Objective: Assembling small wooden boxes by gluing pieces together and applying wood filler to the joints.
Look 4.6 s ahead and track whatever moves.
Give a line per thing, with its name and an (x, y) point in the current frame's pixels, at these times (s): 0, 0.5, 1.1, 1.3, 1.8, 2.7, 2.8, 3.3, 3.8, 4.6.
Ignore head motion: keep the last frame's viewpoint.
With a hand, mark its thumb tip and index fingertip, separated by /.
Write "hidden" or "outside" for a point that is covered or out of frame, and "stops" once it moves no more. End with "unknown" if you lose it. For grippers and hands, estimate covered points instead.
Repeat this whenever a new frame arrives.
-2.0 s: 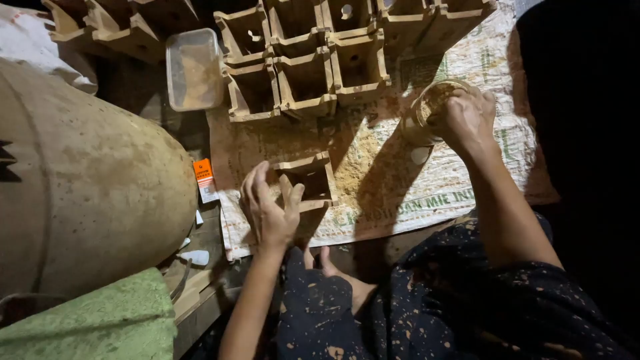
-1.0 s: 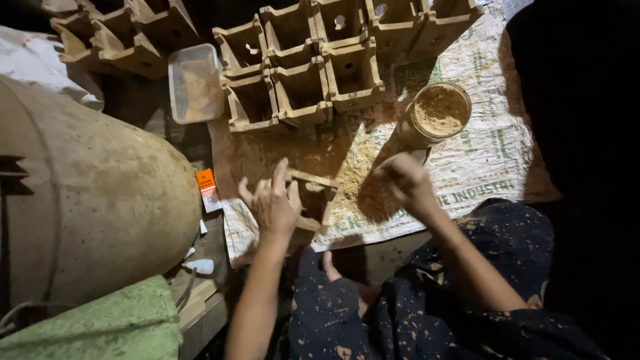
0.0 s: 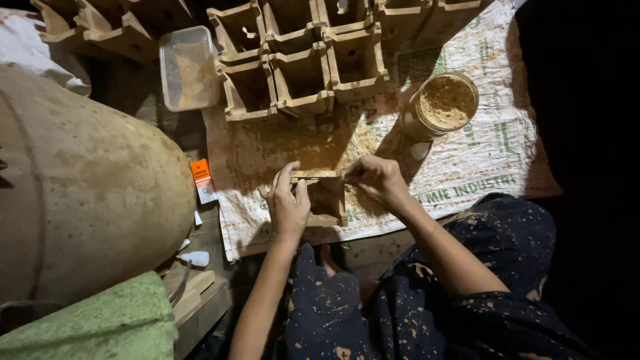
small open wooden box: (320, 200) (322, 200) (325, 200) (327, 200) (335, 200) (343, 203) (342, 203) (346, 200) (346, 200) (317, 187)
left hand: (302, 181)/(299, 165) (304, 180)/(296, 158) (308, 181)/(298, 158) (306, 189)/(299, 162) (317, 190)/(312, 168) (321, 191)/(321, 167) (321, 193)/(320, 166) (326, 189)/(321, 168) (325, 189)/(321, 167) (295, 179)/(289, 162)
right hand: (346, 180)/(350, 178) (347, 178)/(346, 170) (346, 175)/(349, 165) (370, 178)/(363, 156) (436, 102)/(437, 105) (334, 182)/(335, 183) (332, 182)/(333, 182) (328, 177)/(331, 172) (328, 171)/(330, 160) (447, 113)/(457, 116)

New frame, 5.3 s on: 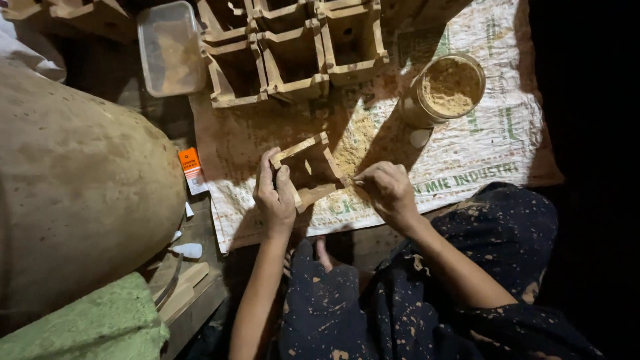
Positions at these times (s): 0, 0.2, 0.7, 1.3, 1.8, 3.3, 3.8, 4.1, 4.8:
small open wooden box: (309, 173) (309, 173) (311, 172) (317, 173) (326, 173) (327, 167) stops
left hand: (283, 168)/(278, 153) (285, 168)/(279, 152) (286, 168)/(279, 152) (294, 168)/(286, 151) (305, 167)/(296, 149) (309, 161)/(298, 143) (310, 162)/(300, 145) (304, 164)/(299, 146) (310, 159)/(299, 142)
right hand: (358, 181)/(361, 185) (351, 178)/(352, 181) (364, 185)/(359, 181) (364, 186)/(356, 182) (453, 92)/(453, 96) (343, 197)/(333, 192) (358, 177)/(346, 176) (446, 82)/(450, 92) (376, 166)/(372, 169)

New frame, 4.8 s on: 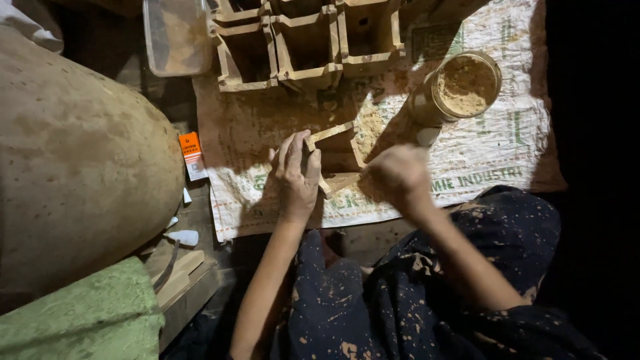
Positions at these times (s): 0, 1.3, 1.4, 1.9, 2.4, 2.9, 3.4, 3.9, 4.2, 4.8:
small open wooden box: (335, 159) (333, 159) (332, 158) (319, 161) (318, 163) (318, 164) (325, 163) (325, 165) (319, 163) (324, 169)
left hand: (319, 151)/(309, 132) (314, 151)/(306, 131) (310, 150)/(302, 131) (295, 152)/(288, 133) (294, 154)/(287, 134) (297, 154)/(288, 135) (304, 154)/(296, 135) (305, 154)/(297, 135) (298, 155)/(290, 136) (301, 161)/(291, 143)
right hand: (385, 162)/(381, 164) (334, 202)/(324, 202) (335, 196)/(321, 192) (456, 91)/(453, 94) (453, 91)/(450, 102) (363, 175)/(362, 178) (369, 178)/(361, 173) (373, 188)/(362, 182) (405, 180)/(404, 170) (425, 138)/(437, 134)

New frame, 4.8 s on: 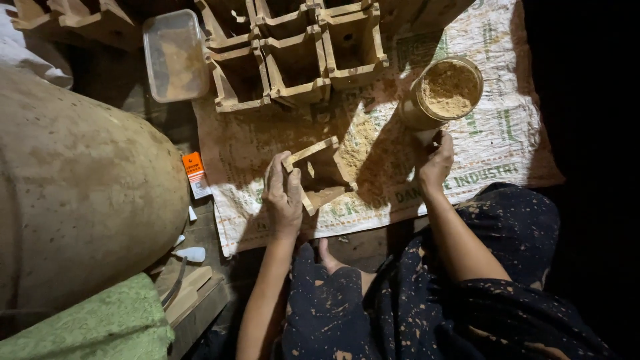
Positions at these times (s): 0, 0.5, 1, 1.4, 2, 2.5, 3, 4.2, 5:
small open wooden box: (319, 176) (320, 179) (329, 183) (332, 182) (334, 181) (334, 181) (334, 181) (336, 181) (339, 185)
small white glue bottle: (428, 141) (406, 153) (379, 161) (374, 163) (370, 165) (368, 167) (367, 167) (372, 165) (348, 175)
left hand: (296, 169)/(286, 153) (296, 174)/(286, 160) (308, 173)/(299, 159) (311, 173)/(302, 158) (313, 172)/(304, 157) (314, 172)/(305, 157) (314, 173)/(305, 157) (314, 173)/(305, 156) (322, 174)/(313, 158)
right hand: (419, 140)/(430, 135) (400, 157)/(404, 145) (386, 165)/(386, 154) (379, 166)/(380, 157) (373, 165)/(375, 159) (372, 168)/(373, 161) (367, 171)/(372, 162) (377, 167)/(377, 162) (357, 173)/(358, 166)

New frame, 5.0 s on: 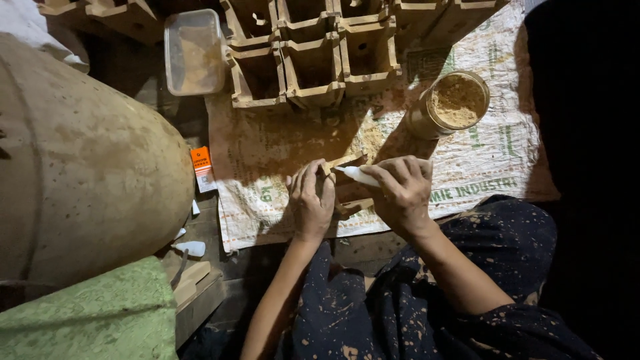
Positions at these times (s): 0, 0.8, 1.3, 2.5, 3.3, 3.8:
small open wooden box: (347, 188) (345, 190) (337, 181) (342, 179) (316, 172) (316, 178)
small white glue bottle: (360, 176) (351, 180) (374, 183) (366, 205) (402, 184) (386, 186)
left hand: (332, 176)/(324, 160) (330, 180)/(325, 160) (321, 170)/(313, 158) (323, 169)/(313, 156) (292, 162)/(284, 153) (294, 169)/(287, 159)
right hand: (367, 176)/(368, 170) (348, 180)/(352, 175) (375, 185)/(379, 177) (367, 203)/(370, 198) (399, 184)/(404, 177) (388, 184)/(391, 180)

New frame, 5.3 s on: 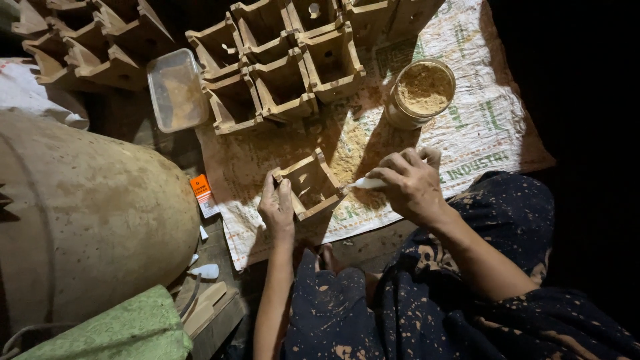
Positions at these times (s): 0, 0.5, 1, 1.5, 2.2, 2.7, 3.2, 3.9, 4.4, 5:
small open wooden box: (310, 186) (302, 187) (233, 183) (237, 195) (227, 187) (328, 183) (487, 30) (436, 8) (414, 6) (393, 40)
small white glue bottle: (370, 183) (376, 175) (394, 170) (397, 173) (365, 186) (360, 197) stops
left hand: (285, 182)/(277, 172) (278, 185)/(270, 176) (209, 199)/(195, 197) (254, 203)/(227, 212) (209, 216)/(222, 186) (347, 214)/(302, 165) (316, 197)/(265, 162) (280, 226)/(263, 211) stops
right hand: (371, 180)/(376, 175) (375, 178)/(377, 170) (395, 178)/(398, 167) (397, 182)/(404, 169) (389, 198)/(389, 180) (350, 172)/(347, 147) (540, 26)/(541, 24) outside outside (409, 32)/(412, 34)

